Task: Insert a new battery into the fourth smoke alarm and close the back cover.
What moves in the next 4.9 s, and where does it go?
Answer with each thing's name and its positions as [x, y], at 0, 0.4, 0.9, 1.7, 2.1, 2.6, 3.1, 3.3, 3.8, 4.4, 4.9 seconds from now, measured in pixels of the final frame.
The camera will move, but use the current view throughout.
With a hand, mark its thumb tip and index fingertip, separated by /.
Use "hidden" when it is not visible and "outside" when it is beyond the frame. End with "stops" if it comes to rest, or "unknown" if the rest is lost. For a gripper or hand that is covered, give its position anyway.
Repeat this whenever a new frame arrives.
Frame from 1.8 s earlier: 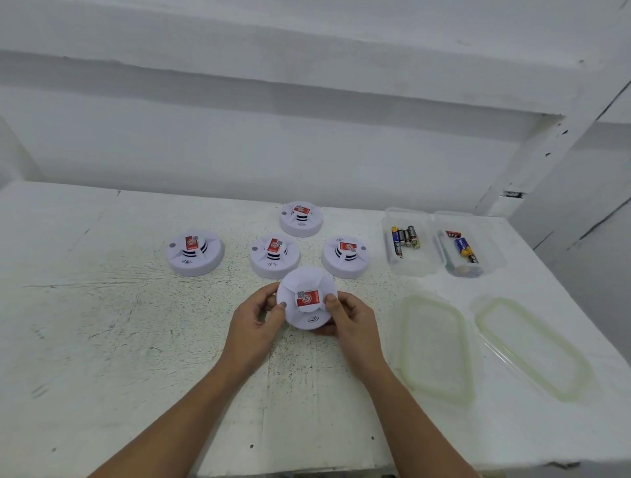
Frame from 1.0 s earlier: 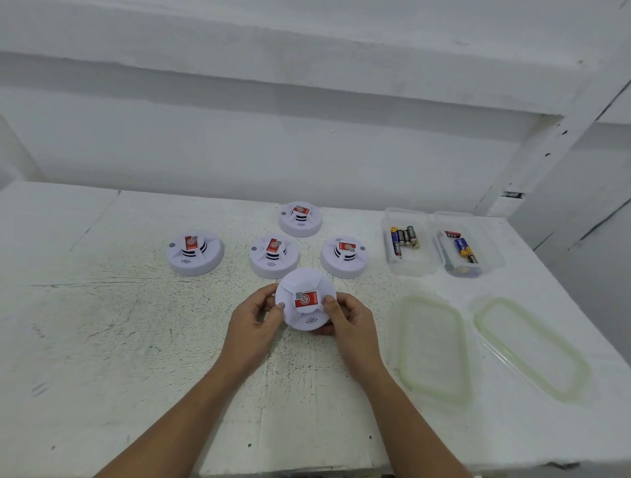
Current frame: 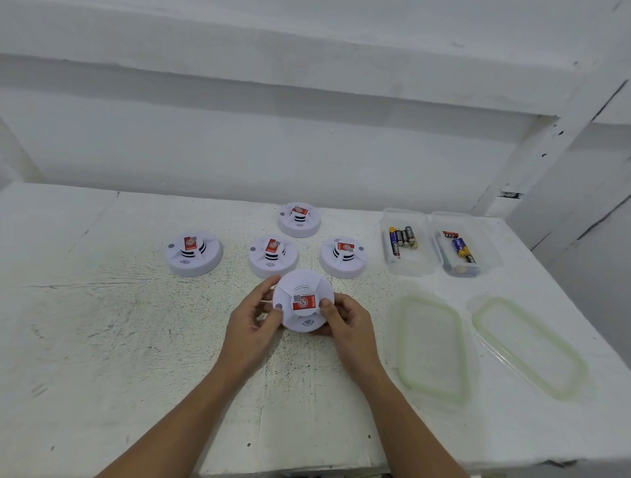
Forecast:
white round smoke alarm: [304, 301] [304, 301] [303, 302] [303, 302] [303, 302] [302, 302] [268, 245] [242, 202] [234, 212] [237, 217] [237, 217]
left hand: [281, 306]/[283, 278] [280, 306]/[284, 279] [279, 307]/[282, 279] [279, 307]/[283, 279] [279, 307]/[283, 280] [278, 308]/[282, 279] [246, 235]/[246, 221] [221, 192]/[219, 189] [216, 218]/[217, 209] [224, 195]/[217, 189] [286, 212]/[285, 214]
right hand: [324, 300]/[318, 298] [323, 300]/[317, 299] [322, 300]/[316, 299] [322, 300]/[316, 301] [322, 301]/[315, 301] [321, 302]/[315, 301] [283, 242]/[285, 229] [254, 202]/[261, 195] [246, 211]/[248, 211] [258, 201]/[262, 200] [312, 209]/[318, 212]

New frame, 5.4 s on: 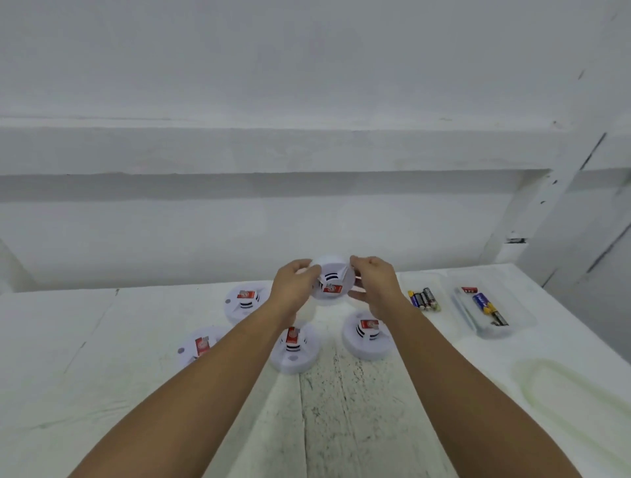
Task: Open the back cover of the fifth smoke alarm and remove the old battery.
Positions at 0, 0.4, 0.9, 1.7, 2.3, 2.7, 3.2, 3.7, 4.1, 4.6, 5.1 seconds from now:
white round smoke alarm: [332, 279] [346, 380] [352, 439] [361, 444] [379, 439] [380, 443] [378, 442] [377, 441] [378, 442] [379, 444] [382, 436]
white plastic back cover plate: hidden [348, 379] [353, 443] [361, 451] [383, 441] [383, 442] [381, 438] [381, 437] [382, 438] [382, 440] [386, 438]
left hand: [317, 266]/[315, 263] [331, 403]/[323, 379] outside/[335, 426] outside/[351, 396] outside/[377, 390] outside/[379, 397] outside/[379, 400] outside/[380, 402] outside/[384, 406] outside/[381, 405] outside/[378, 399]
right hand: [350, 260]/[350, 267] [367, 372]/[368, 364] [373, 441]/[361, 422] [363, 457]/[356, 424] [391, 460]/[376, 410] [395, 457]/[352, 392] [401, 466]/[349, 396] [401, 474]/[350, 399] [407, 469]/[356, 408] [407, 462]/[350, 406] [388, 466]/[374, 410]

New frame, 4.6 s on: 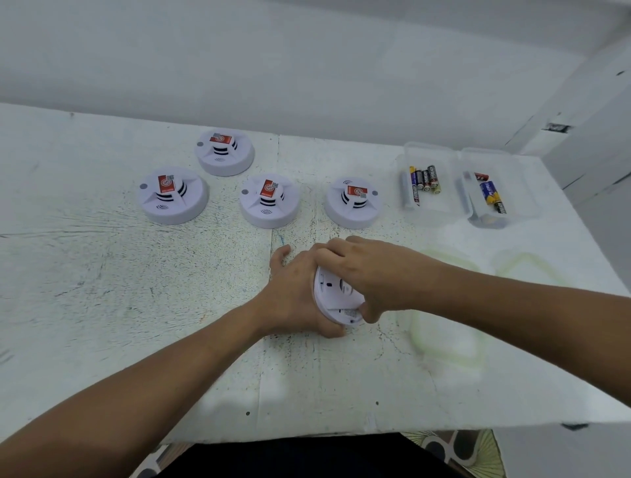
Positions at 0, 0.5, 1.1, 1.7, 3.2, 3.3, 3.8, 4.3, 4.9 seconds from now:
white round smoke alarm: [338, 295] [343, 289] [345, 291] [331, 292] [296, 282] [295, 282] [300, 283] [308, 280] [307, 279]
white plastic back cover plate: [340, 290] [349, 292] [362, 302] [385, 275] [362, 263] stops
black AA battery: hidden hidden hidden [320, 289] [299, 282] [301, 284] [300, 283] [416, 159] [424, 194]
left hand: [351, 329]/[348, 264] [356, 329]/[347, 259] [360, 331]/[350, 261] [344, 340]/[325, 248] [329, 317]/[294, 241] [329, 317]/[296, 244] [327, 321]/[292, 242] [329, 322]/[295, 240] [332, 324]/[297, 244]
right hand: [362, 314]/[317, 261] [343, 313]/[341, 267] [346, 318]/[353, 268] [365, 259]/[376, 227] [299, 257]/[295, 257] [295, 255]/[294, 255] [295, 261]/[297, 257] [429, 149]/[431, 152] [423, 201]/[428, 197]

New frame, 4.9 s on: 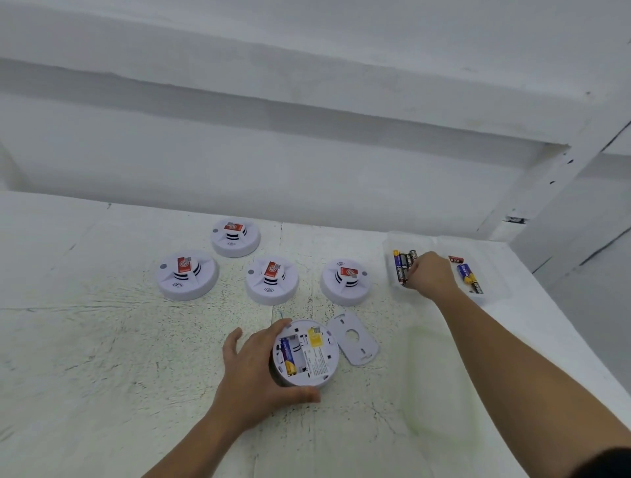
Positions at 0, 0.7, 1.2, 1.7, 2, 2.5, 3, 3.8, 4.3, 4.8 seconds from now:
blue and yellow AA battery: [288, 357] [288, 357] [288, 357] [288, 354] [287, 351] [289, 353] [357, 288] [415, 278] stops
right hand: [407, 281]/[411, 278] [423, 259]/[418, 256] [304, 360]/[296, 355] [298, 362]/[301, 372] [305, 370]/[310, 373] [296, 364]/[290, 362] [366, 304]/[361, 289] [420, 270]/[420, 276] [440, 251]/[434, 247] [472, 268]/[467, 272]

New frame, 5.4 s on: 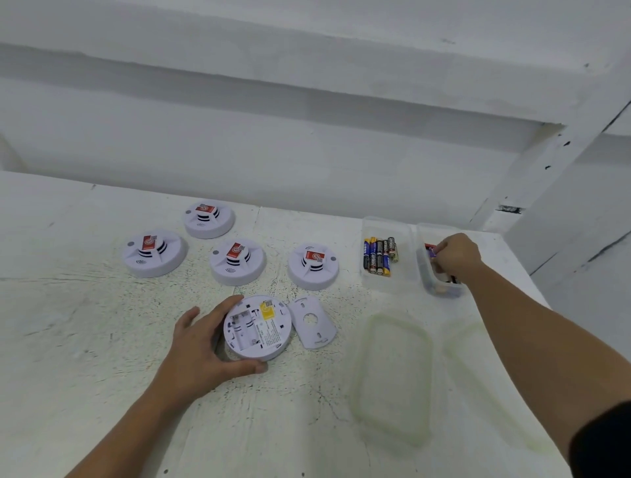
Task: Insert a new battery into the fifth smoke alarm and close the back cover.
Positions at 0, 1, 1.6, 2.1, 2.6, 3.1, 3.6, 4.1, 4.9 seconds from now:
white round smoke alarm: [257, 328] [249, 327] [243, 325] [238, 326] [238, 324] [239, 324] [243, 325] [243, 327] [256, 324]
blue and yellow AA battery: [433, 253] [252, 324] [236, 337] [241, 337] [243, 336] [245, 337] [242, 335] stops
left hand: [269, 370]/[246, 293] [260, 366]/[241, 292] [239, 358]/[240, 295] [232, 354]/[237, 294] [231, 347]/[237, 295] [232, 348]/[237, 294] [236, 349]/[239, 295] [236, 354]/[239, 296] [247, 354]/[244, 297]
right hand: [440, 260]/[438, 259] [266, 322]/[255, 312] [234, 343]/[232, 332] [245, 342]/[237, 334] [245, 340]/[238, 330] [245, 341]/[237, 330] [245, 342]/[232, 333] [233, 320]/[230, 326] [444, 253]/[441, 255]

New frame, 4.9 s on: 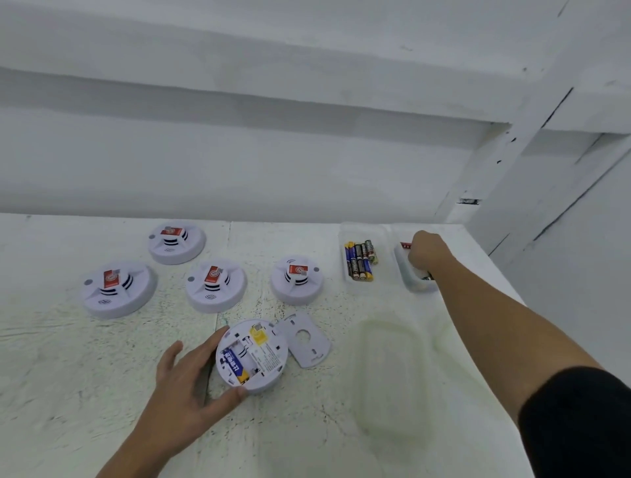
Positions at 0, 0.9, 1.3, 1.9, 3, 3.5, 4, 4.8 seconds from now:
white round smoke alarm: [251, 355] [251, 356] [248, 359] [242, 361] [238, 361] [240, 358] [241, 359] [246, 368]
white plastic back cover plate: [304, 339] [304, 339] [304, 339] [304, 339] hidden hidden hidden [289, 338]
blue and yellow AA battery: hidden [415, 219] [314, 281] [244, 333] [237, 360] [240, 359] [237, 360] [237, 368]
left hand: [247, 389]/[233, 326] [246, 389]/[235, 330] [248, 395]/[235, 327] [253, 405]/[235, 319] [261, 395]/[233, 322] [260, 393]/[234, 323] [260, 396]/[233, 323] [258, 413]/[237, 327]
right hand: [420, 250]/[419, 254] [409, 217]/[410, 208] [314, 278]/[311, 276] [235, 332]/[247, 316] [232, 347]/[239, 342] [238, 341]/[253, 309] [245, 343]/[251, 309] [290, 352]/[304, 353]

